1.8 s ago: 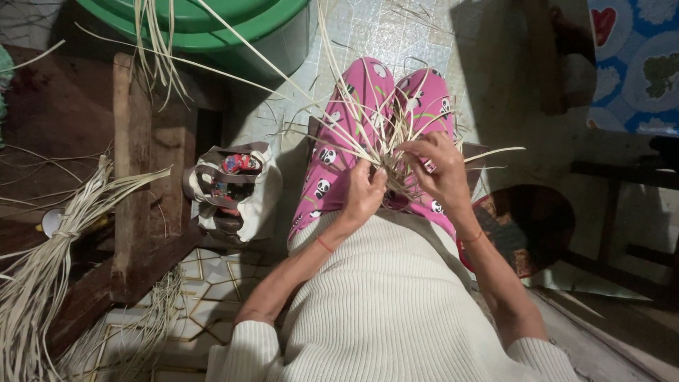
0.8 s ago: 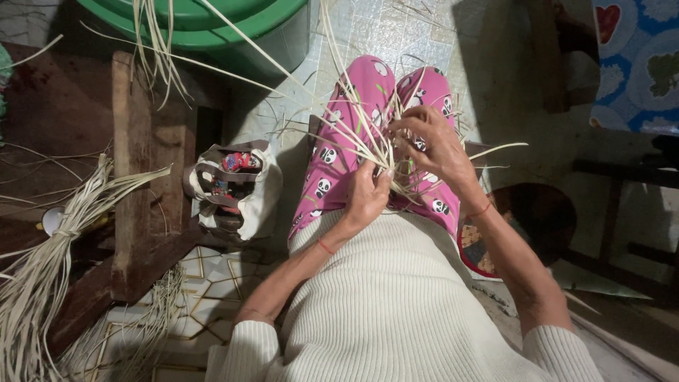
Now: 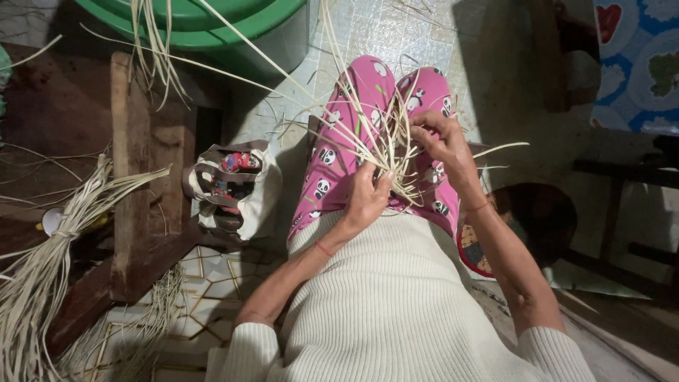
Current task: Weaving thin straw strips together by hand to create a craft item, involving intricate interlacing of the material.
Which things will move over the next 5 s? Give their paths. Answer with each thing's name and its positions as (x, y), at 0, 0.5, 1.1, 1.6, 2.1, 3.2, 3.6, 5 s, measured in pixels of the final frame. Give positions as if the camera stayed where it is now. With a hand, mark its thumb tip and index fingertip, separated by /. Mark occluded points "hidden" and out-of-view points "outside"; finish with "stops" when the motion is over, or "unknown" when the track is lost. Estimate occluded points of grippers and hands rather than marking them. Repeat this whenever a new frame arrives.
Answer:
left hand: (388, 176)/(391, 162) (390, 174)/(393, 166) (392, 174)/(396, 168) (394, 171)/(397, 168) (396, 178)/(399, 172) (402, 175)/(405, 171) (404, 174)/(404, 176) (406, 169)/(405, 170)
right hand: (410, 134)/(407, 131) (403, 137)/(396, 128) (407, 148)/(412, 142) (412, 169)/(413, 158) (414, 161)/(416, 158) (417, 171)/(420, 160) (433, 169)/(430, 166) (419, 181)/(420, 178)

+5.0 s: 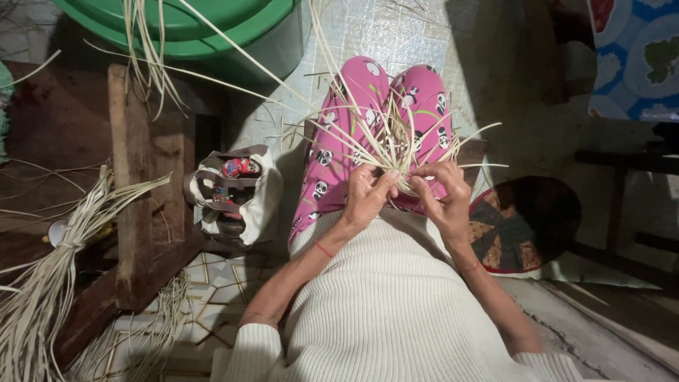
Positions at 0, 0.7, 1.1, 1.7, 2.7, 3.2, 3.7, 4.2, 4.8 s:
right hand: (412, 180)/(413, 177) (407, 180)/(402, 176) (407, 178)/(403, 175) (408, 168)/(401, 160) (415, 172)/(404, 165) (447, 161)/(449, 153) (436, 165)/(416, 154) (416, 160)/(406, 154) (457, 158)/(461, 153)

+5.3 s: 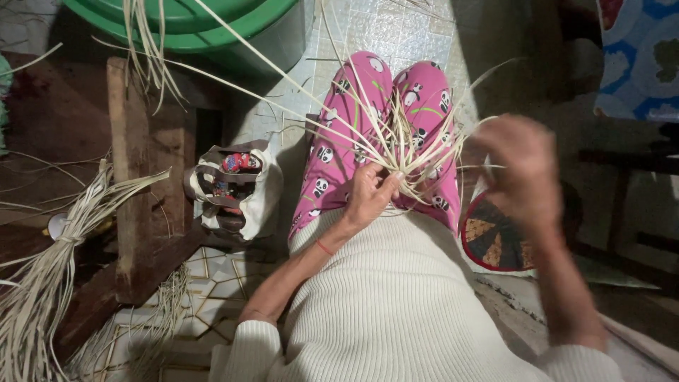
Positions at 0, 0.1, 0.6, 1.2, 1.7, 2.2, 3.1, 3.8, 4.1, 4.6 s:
right hand: (475, 171)/(473, 140) (435, 173)/(424, 153) (419, 169)/(418, 164) (395, 153)/(404, 161) (411, 153)/(414, 154) (409, 157)/(410, 150) (394, 155)/(396, 163) (402, 161)/(407, 156) (401, 165)/(408, 162) (407, 178)/(411, 171)

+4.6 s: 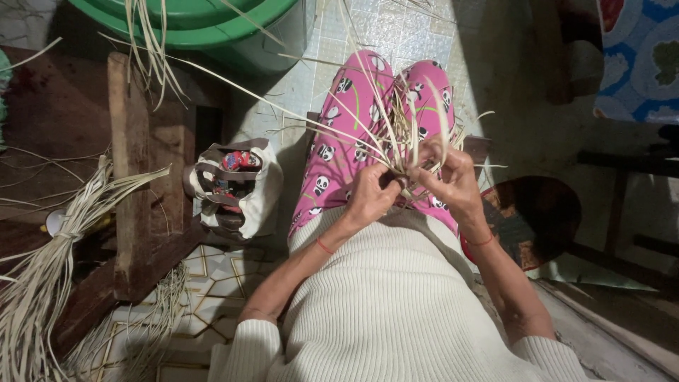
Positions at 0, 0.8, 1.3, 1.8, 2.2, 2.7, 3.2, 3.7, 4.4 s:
right hand: (410, 176)/(414, 169) (403, 175)/(410, 174) (404, 168)/(410, 168) (398, 167)/(408, 166) (401, 172)/(405, 167) (391, 171)/(402, 166) (399, 162)/(402, 159) (395, 164)/(402, 161) (390, 169)/(401, 162)

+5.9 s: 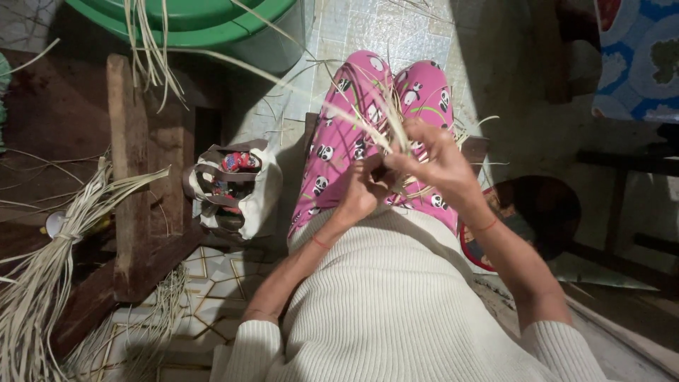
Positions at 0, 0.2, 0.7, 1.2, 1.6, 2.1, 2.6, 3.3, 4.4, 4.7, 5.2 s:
partly woven straw craft piece: (393, 162) (394, 165) (395, 164) (391, 167) (392, 168) (396, 166) (399, 169) (405, 177) (406, 176) (409, 173) (405, 155)
left hand: (381, 162)/(392, 160) (400, 170)/(397, 173) (391, 180)/(393, 166) (394, 176)/(392, 178) (390, 182)/(393, 177) (395, 170)/(401, 167) (396, 177)/(396, 176) (400, 184)/(399, 180) (406, 181)/(416, 177) (400, 170)/(400, 174) (397, 157)/(394, 159)
right hand: (382, 162)/(391, 157) (396, 146)/(404, 141) (418, 141)/(414, 122) (386, 154)/(382, 141) (389, 149)/(381, 146) (433, 130)/(431, 123) (412, 129)/(402, 124) (401, 162)/(394, 157) (391, 169)/(388, 162) (423, 115)/(410, 130) (494, 108)/(465, 125)

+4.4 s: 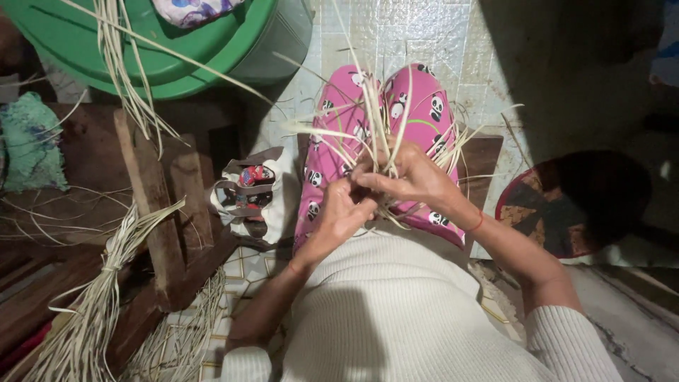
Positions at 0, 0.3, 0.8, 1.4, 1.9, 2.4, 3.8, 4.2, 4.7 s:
partly woven straw craft piece: (379, 191) (380, 188) (376, 171) (386, 145) (397, 137) (390, 141) stops
left hand: (379, 196)/(389, 191) (379, 185)/(380, 188) (378, 172)/(376, 174) (390, 170)/(378, 164) (375, 191)/(361, 163) (377, 183)/(360, 130) (393, 141)/(391, 141) (394, 143)/(391, 143) (392, 144)/(388, 146)
right hand: (363, 185)/(361, 179) (373, 137)/(366, 151) (426, 129)/(408, 144) (272, 214)/(272, 223) (284, 215)/(279, 207) (283, 218)/(284, 204) (409, 153)/(410, 151) (411, 149)/(407, 145) (406, 154)/(407, 154)

